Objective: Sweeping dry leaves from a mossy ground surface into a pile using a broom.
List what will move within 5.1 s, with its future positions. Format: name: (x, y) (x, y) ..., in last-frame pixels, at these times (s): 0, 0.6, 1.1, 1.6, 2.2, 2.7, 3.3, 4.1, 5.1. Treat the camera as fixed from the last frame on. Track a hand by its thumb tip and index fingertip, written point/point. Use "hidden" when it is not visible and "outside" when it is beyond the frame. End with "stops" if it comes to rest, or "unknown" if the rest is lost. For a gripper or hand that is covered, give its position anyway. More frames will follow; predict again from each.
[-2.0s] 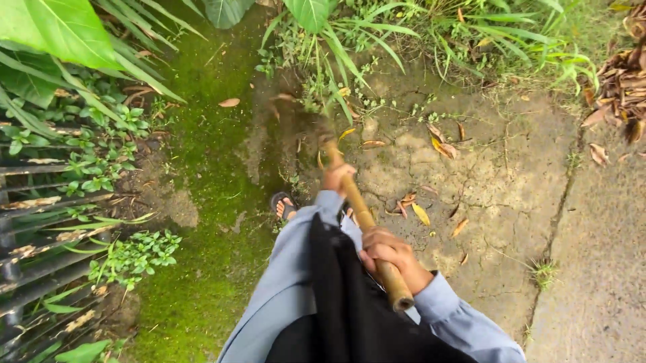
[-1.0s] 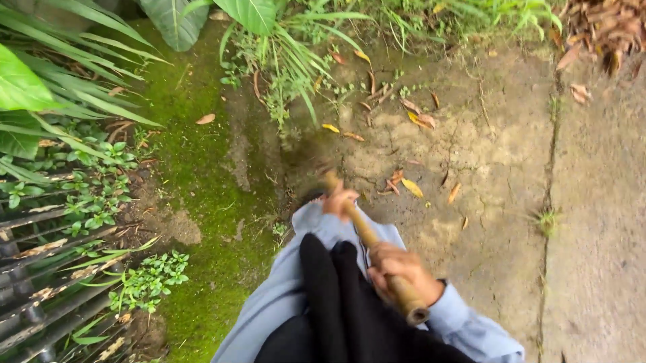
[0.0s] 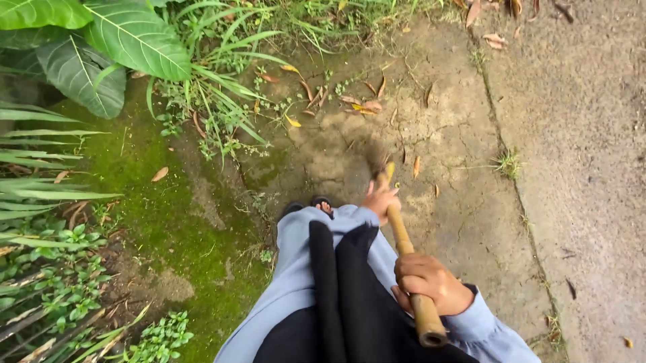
bamboo-handled broom: (399, 230) (301, 231) (157, 211) (215, 170) (173, 169) (168, 170) (269, 153) (326, 134) (436, 117)
left hand: (389, 212)/(398, 211) (300, 210)/(304, 207) (179, 211)/(168, 194) (230, 140)/(233, 143) (219, 161)/(218, 160) (189, 160)/(189, 152) (293, 149)/(296, 148) (320, 139)/(318, 133) (409, 123)/(405, 113)
right hand: (392, 288)/(411, 294) (309, 309)/(331, 305) (132, 253)/(142, 243) (166, 204)/(179, 209) (83, 236)/(127, 243) (107, 187)/(122, 192) (199, 170)/(210, 184) (327, 124)/(347, 131) (468, 98)/(484, 110)

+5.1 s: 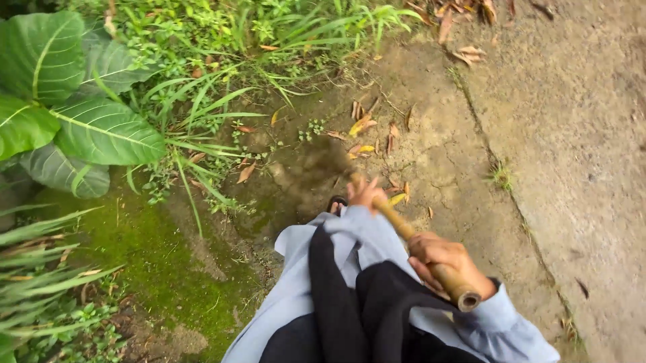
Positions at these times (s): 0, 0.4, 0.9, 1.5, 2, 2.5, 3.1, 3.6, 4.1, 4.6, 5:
bamboo-handled broom: (396, 222) (434, 222) (297, 211) (371, 118) (302, 144) (298, 166) (295, 189) (365, 163) (310, 164) (468, 133) (410, 153)
left hand: (379, 201)/(376, 186) (423, 188)/(428, 188) (286, 201)/(292, 190) (383, 107)/(374, 103) (307, 158)/(307, 155) (303, 181)/(305, 167) (295, 195)/(295, 192) (352, 162)/(357, 159) (288, 158)/(290, 151) (460, 121)/(460, 112) (379, 134)/(367, 132)
right hand: (405, 263)/(422, 274) (432, 295)/(452, 304) (325, 276)/(346, 271) (338, 147)/(359, 151) (288, 140)/(314, 144) (265, 165)/(290, 164) (308, 191)/(328, 189) (416, 211)/(425, 210) (332, 180)/(345, 182) (471, 174)/(488, 179) (479, 191)/(484, 192)

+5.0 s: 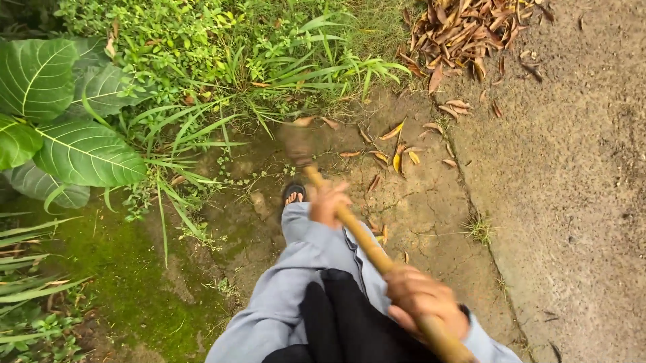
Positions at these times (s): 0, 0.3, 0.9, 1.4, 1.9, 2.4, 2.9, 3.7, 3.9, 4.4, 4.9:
bamboo-handled broom: (357, 232) (351, 213) (463, 248) (427, 281) (397, 273) (365, 250) (373, 263) (377, 226) (365, 236) (367, 194) (421, 259)
left hand: (343, 194)/(332, 191) (336, 182)/(335, 183) (479, 228)/(481, 223) (409, 308)/(425, 270) (376, 302)/(368, 289) (373, 274)/(365, 258) (349, 343)/(340, 322) (355, 303)/(355, 280) (341, 296)/(334, 279) (375, 243)/(370, 224) (443, 320)/(438, 297)
right hand: (388, 311)/(396, 310) (372, 260)/(380, 261) (425, 289)/(446, 295) (395, 273)/(405, 270) (386, 294)/(358, 295) (364, 238)/(363, 244) (373, 244)/(369, 241) (385, 196)/(385, 202) (364, 221)/(363, 229) (365, 176)/(367, 183) (415, 241)/(409, 245)

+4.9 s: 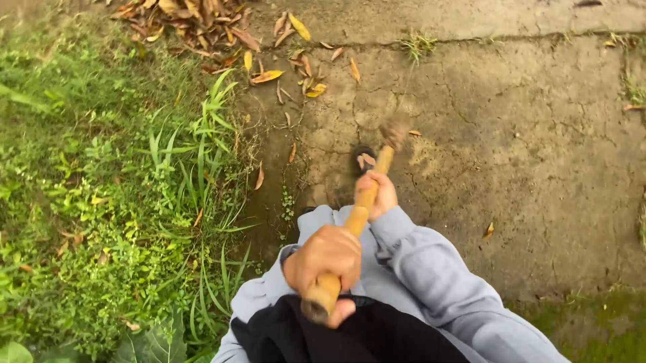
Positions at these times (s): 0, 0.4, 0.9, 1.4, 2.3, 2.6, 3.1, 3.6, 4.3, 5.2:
bamboo-handled broom: (361, 210) (433, 189) (369, 74) (359, 107) (406, 107) (393, 71) outside outside outside outside
left hand: (361, 306)/(347, 290) (450, 213)/(441, 204) (461, 96)/(433, 94) (423, 79)/(399, 83) (448, 84)/(422, 88) (406, 21)/(388, 28) outside outside outside outside
right hand: (367, 173)/(369, 177) (422, 178)/(424, 184) (338, 73)/(342, 78) (338, 116)/(349, 115) (394, 118)/(405, 120) (392, 91)/(396, 94) outside outside outside outside

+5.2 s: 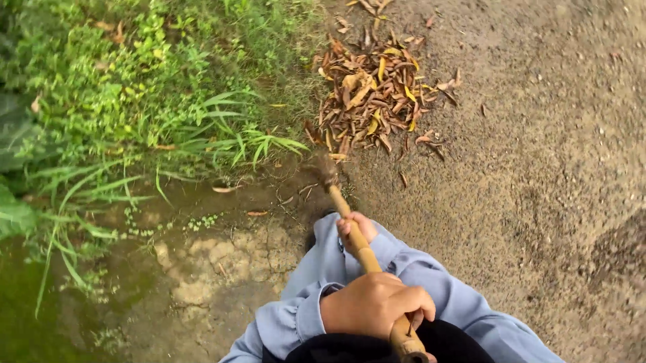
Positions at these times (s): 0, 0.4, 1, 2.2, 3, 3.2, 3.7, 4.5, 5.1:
bamboo-handled broom: (359, 242) (253, 269) (240, 283) (273, 283) (411, 185) (438, 194) (414, 196) (288, 229) (261, 197)
left hand: (426, 348)/(425, 314) (304, 287)/(295, 288) (267, 274)/(256, 268) (277, 267)/(283, 256) (410, 170)/(398, 160) (427, 179)/(433, 176) (401, 195)/(409, 189) (295, 217)/(293, 207) (287, 185)/(288, 180)
right hand: (344, 217)/(342, 221) (287, 252)/(280, 261) (223, 315)/(227, 311) (260, 341)/(277, 337) (408, 225)/(418, 225) (462, 239)/(475, 237) (436, 220)/(449, 221) (290, 270)/(298, 260) (212, 232)/(224, 231)

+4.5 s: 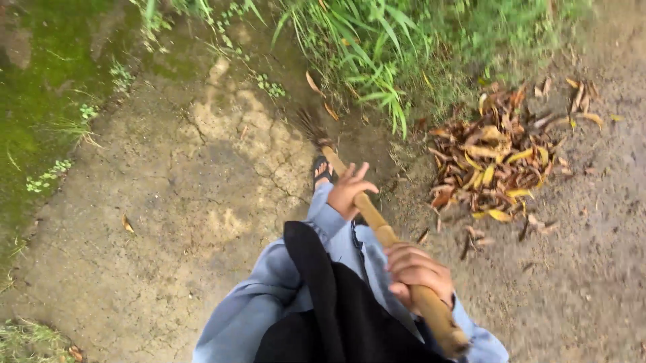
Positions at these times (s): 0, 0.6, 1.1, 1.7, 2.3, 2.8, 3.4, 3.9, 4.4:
bamboo-handled broom: (373, 217) (375, 164) (342, 146) (397, 161) (375, 159) (499, 234) (466, 253) (525, 277) (543, 328)
left hand: (364, 197)/(374, 191) (382, 166)/(389, 165) (345, 154)/(357, 148) (402, 170)/(402, 174) (357, 158)/(366, 160) (480, 229)/(482, 228) (418, 222)/(431, 225) (509, 251)/(505, 239) (499, 291)/(506, 295)
right hand: (389, 287)/(393, 279) (342, 164)/(353, 176) (327, 147)/(338, 167) (369, 156)/(376, 172) (406, 177)/(402, 186) (512, 249)/(515, 266) (550, 327)/(536, 320) (565, 328)/(558, 329) outside

